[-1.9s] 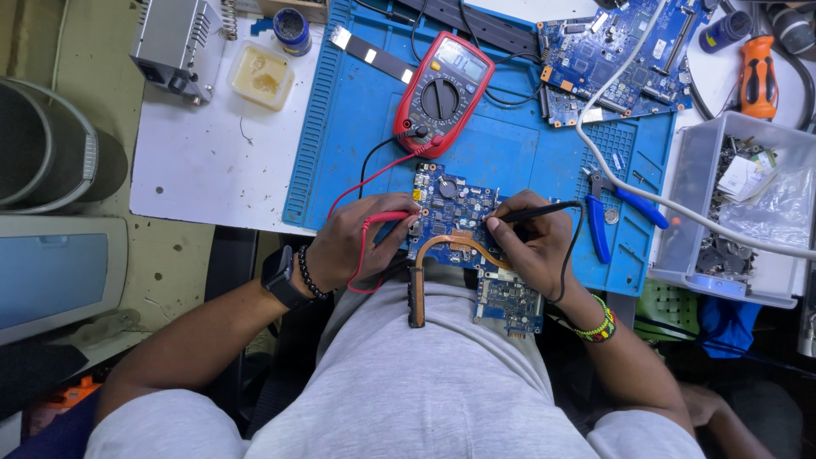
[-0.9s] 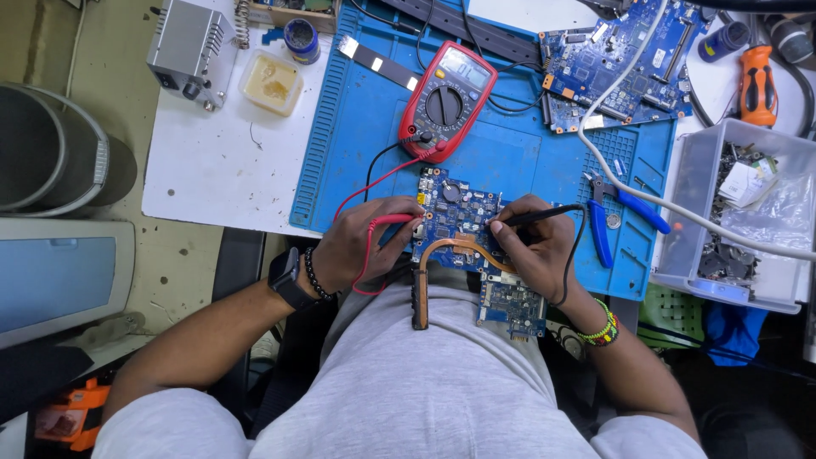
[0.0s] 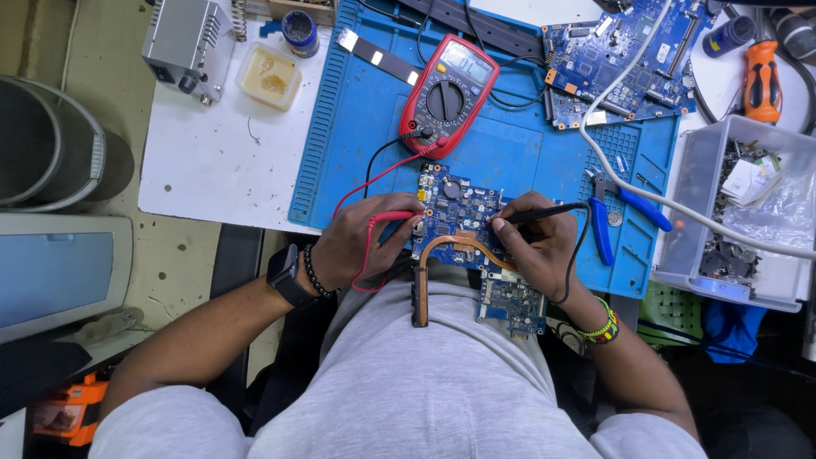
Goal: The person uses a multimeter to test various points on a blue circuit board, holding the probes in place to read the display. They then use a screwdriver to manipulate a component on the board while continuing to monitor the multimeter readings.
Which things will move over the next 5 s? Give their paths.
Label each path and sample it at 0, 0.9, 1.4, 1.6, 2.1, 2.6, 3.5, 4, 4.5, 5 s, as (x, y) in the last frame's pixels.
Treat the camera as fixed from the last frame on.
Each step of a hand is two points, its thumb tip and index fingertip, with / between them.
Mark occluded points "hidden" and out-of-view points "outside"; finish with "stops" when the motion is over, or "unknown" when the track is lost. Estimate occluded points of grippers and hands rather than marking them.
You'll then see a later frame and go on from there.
black multimeter probe: (530, 214) (531, 215) (533, 214) (538, 211) (534, 213) (544, 197) (520, 186) stops
right hand: (498, 213)/(499, 217) (496, 214)/(498, 218) (497, 213)/(499, 217) (503, 209)/(505, 214) (503, 210)/(503, 212) (505, 203)/(508, 202) (487, 193)/(490, 194) stops

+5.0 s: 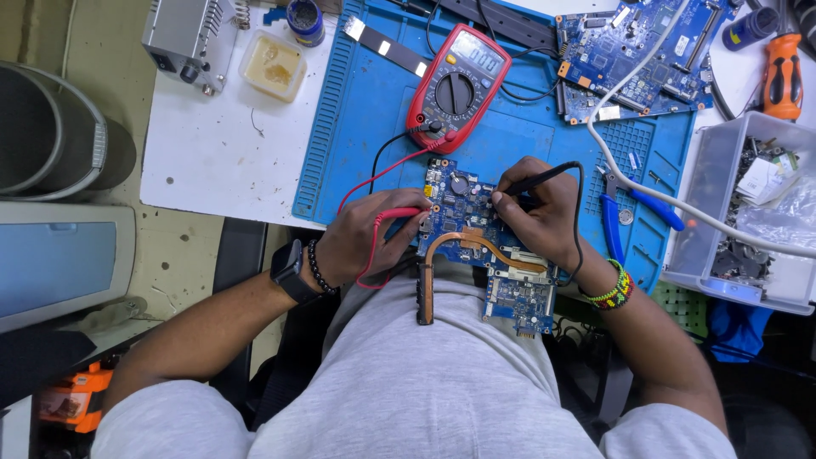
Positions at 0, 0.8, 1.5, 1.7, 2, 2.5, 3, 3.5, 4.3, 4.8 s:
black multimeter probe: (530, 181) (530, 181) (530, 180) (530, 180) (531, 181) (531, 181) (530, 183) (531, 183) (543, 182) (656, 229)
right hand: (496, 188)/(499, 192) (496, 187)/(498, 192) (497, 187)/(499, 190) (497, 187)/(499, 191) (497, 188)/(499, 191) (496, 189)/(499, 191) (495, 187)/(497, 190) (493, 186)/(497, 192) (506, 185)/(507, 187) (629, 194)/(638, 186)

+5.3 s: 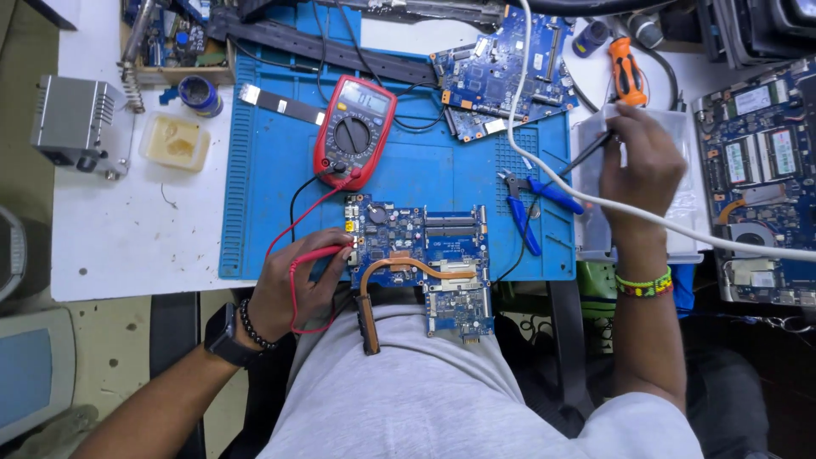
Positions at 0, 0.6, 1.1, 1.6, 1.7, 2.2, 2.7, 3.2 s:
red multimeter probe: (319, 252) (321, 251) (322, 254) (324, 254) (324, 257) (318, 254) (309, 286) (321, 341)
black multimeter probe: (590, 148) (558, 133) (525, 162) (525, 162) (525, 162) (525, 162) (525, 162) hidden
red digital multimeter: (354, 133) (354, 133) (354, 133) (354, 133) (354, 133) (354, 133) (354, 133) (282, 149)
left hand: (348, 255)/(349, 238) (351, 253)/(351, 241) (350, 264)/(348, 242) (353, 261)/(350, 243) (352, 266)/(348, 248) (333, 265)/(334, 256) (312, 265)/(332, 278) (364, 344)/(348, 332)
right hand: (618, 134)/(609, 120) (582, 143)/(588, 137) (533, 183)/(544, 157) (431, 336)/(410, 286) (433, 336)/(413, 286) (444, 323)/(427, 267) (404, 170)/(326, 129) (315, 177)/(238, 157)

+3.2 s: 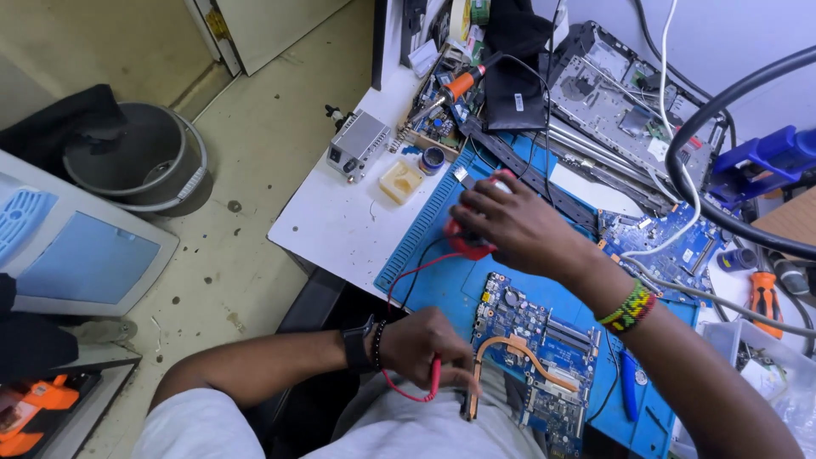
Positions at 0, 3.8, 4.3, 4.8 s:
red multimeter probe: (435, 375) hidden (447, 287) (452, 302)
red digital multimeter: (481, 219) (466, 236) stops
blue circuit board with copper heat pipe: (528, 352) (529, 316) (519, 316) (519, 316)
right hand: (483, 249)/(447, 210) (612, 360)/(640, 328) (631, 303)/(659, 247) (644, 303)/(627, 223)

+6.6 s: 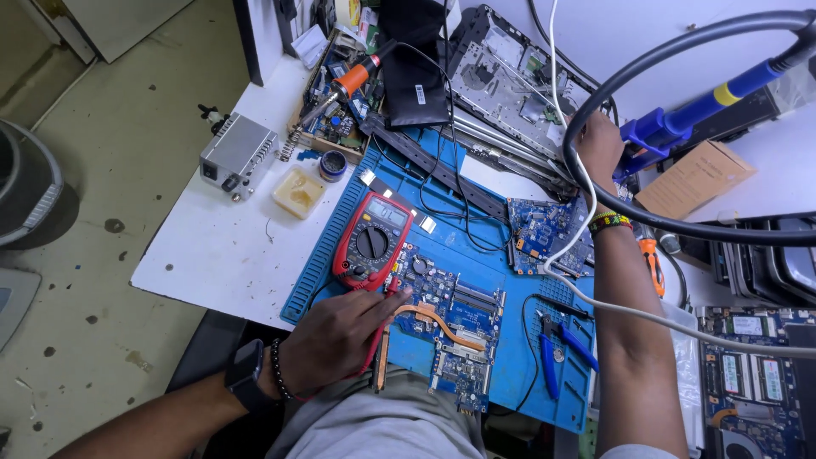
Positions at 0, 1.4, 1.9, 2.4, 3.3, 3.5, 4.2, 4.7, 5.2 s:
red multimeter probe: (381, 326) (398, 299) stops
thin white cable: (520, 75) (551, 107) (542, 102) (549, 97) (541, 111) (548, 112) (544, 111) (539, 106) (532, 104)
left hand: (381, 318)/(407, 290) (511, 100)/(552, 76) (524, 87)/(528, 75) (534, 82)/(530, 81) (518, 80)/(522, 78) (505, 86)/(520, 80) (513, 78)/(514, 89) (524, 93)/(529, 102) (509, 87)/(517, 96)
right hand: (579, 121)/(582, 134) (567, 126)/(566, 133) (568, 121)/(573, 128) (575, 118)/(576, 125) (566, 132)/(565, 155) (580, 138)/(576, 151) (569, 130)/(569, 140) (554, 113)/(545, 121) (545, 114)/(541, 114)

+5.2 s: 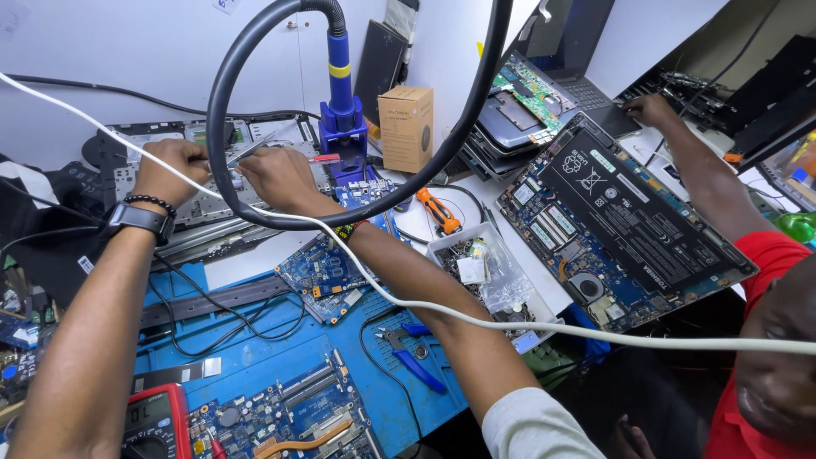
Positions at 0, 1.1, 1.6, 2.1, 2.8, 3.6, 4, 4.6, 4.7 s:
thin white cable: (229, 164) (247, 148) (250, 150) (238, 163) (228, 164) (248, 162) (241, 165) (237, 177) (232, 187)
left hand: (196, 167)/(213, 166) (186, 154)/(193, 152) (237, 163)/(247, 152) (217, 167)/(218, 161) (163, 159)/(180, 145) (231, 170)/(236, 164) (220, 165)/(224, 162) (198, 210)/(207, 206) (187, 214)/(198, 212)
right hand: (239, 169)/(239, 169) (276, 150)/(283, 157) (264, 158)/(265, 155) (248, 166)/(258, 167) (255, 162)/(256, 161) (252, 167)/(253, 164) (257, 167)/(258, 164) (266, 175)/(264, 176) (282, 187)/(288, 196)

